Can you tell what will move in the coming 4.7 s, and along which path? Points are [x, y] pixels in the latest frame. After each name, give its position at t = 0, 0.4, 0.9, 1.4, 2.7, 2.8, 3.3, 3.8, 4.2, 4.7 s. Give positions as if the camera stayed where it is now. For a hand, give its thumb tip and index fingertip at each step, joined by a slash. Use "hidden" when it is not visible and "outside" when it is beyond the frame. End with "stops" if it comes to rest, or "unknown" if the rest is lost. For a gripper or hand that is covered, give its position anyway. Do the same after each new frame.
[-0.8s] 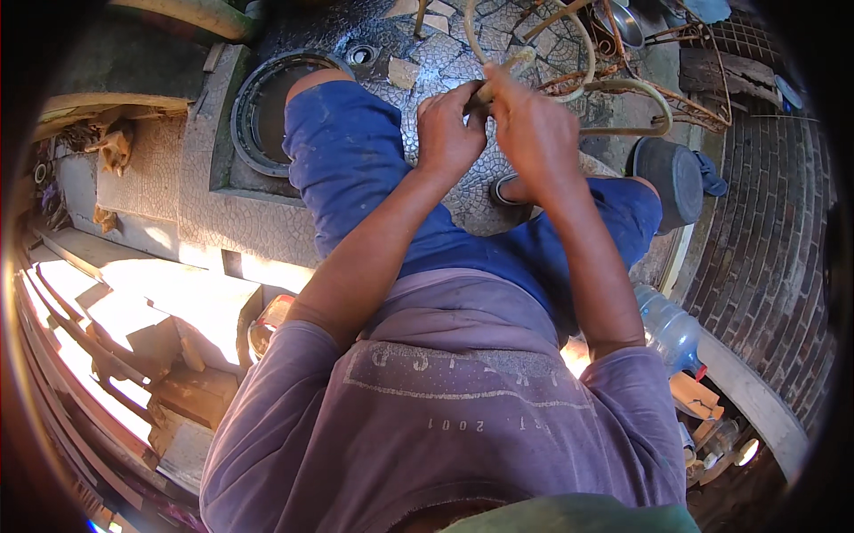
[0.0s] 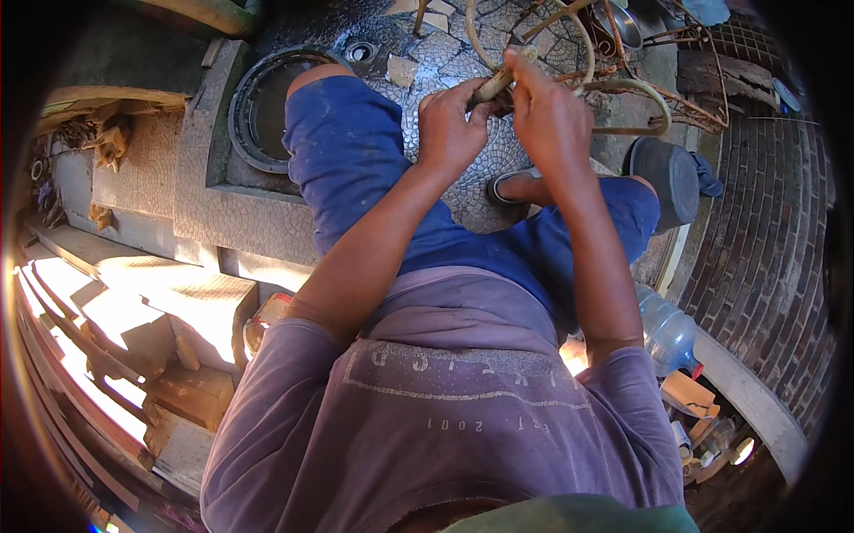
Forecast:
cream tubular metal stool frame: [536, 56] [539, 56] [542, 52] [543, 49] [565, 64] [563, 63] [561, 60] [558, 59] [549, 57] [555, 40]
crumpled gray-brown rag: [495, 104] [490, 105] [502, 102] [493, 95] [522, 54] [514, 58] [511, 62] [512, 62] [485, 84] [486, 87]
small thin scraping knife: hidden hidden hidden [552, 79] [552, 103] [551, 103] [537, 101] [538, 101] [534, 102] [638, 111]
left hand: [488, 106]/[488, 85] [487, 106]/[485, 85] [494, 106]/[480, 84] [473, 106]/[471, 82] [499, 79]/[505, 63] [478, 90]/[483, 75] [498, 77]/[492, 56] [518, 62]/[508, 43] [476, 88]/[467, 70] [476, 92]/[472, 70]
right hand: [517, 83]/[507, 58] [508, 89]/[501, 64] [535, 74]/[527, 54] [562, 96]/[556, 78] [563, 118]/[554, 106] [561, 118]/[555, 105] [549, 117]/[541, 104] [549, 117]/[540, 107] [547, 115]/[541, 103] [640, 117]/[627, 117]

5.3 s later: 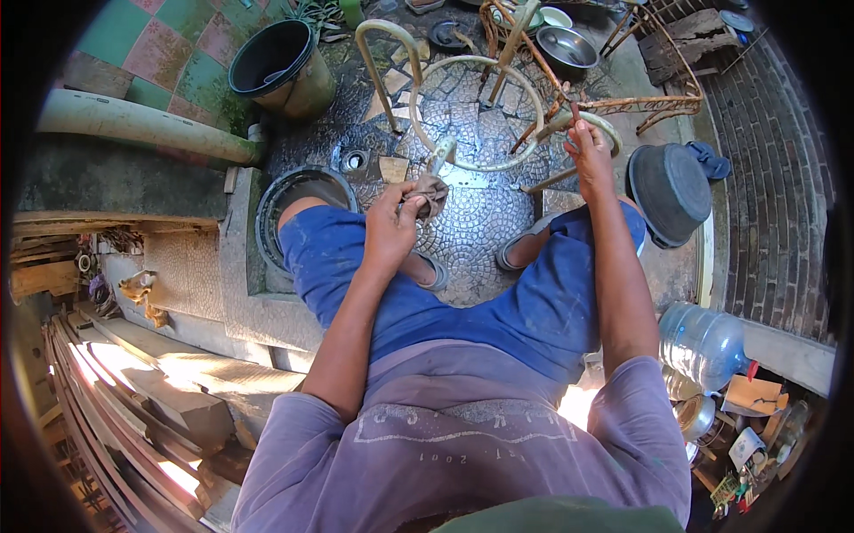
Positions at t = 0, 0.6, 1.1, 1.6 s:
crumpled gray-brown rag: [430, 195] [428, 190] [424, 186] [390, 198]
small thin scraping knife: [575, 115] [571, 114] [605, 95] [590, 106]
left hand: [417, 198]/[415, 187] [417, 194]/[414, 182] [411, 190]/[408, 179] [374, 201]/[379, 189]
right hand: [581, 121]/[573, 122] [580, 127]/[581, 127] [594, 98]/[590, 109] [583, 110]/[590, 120]

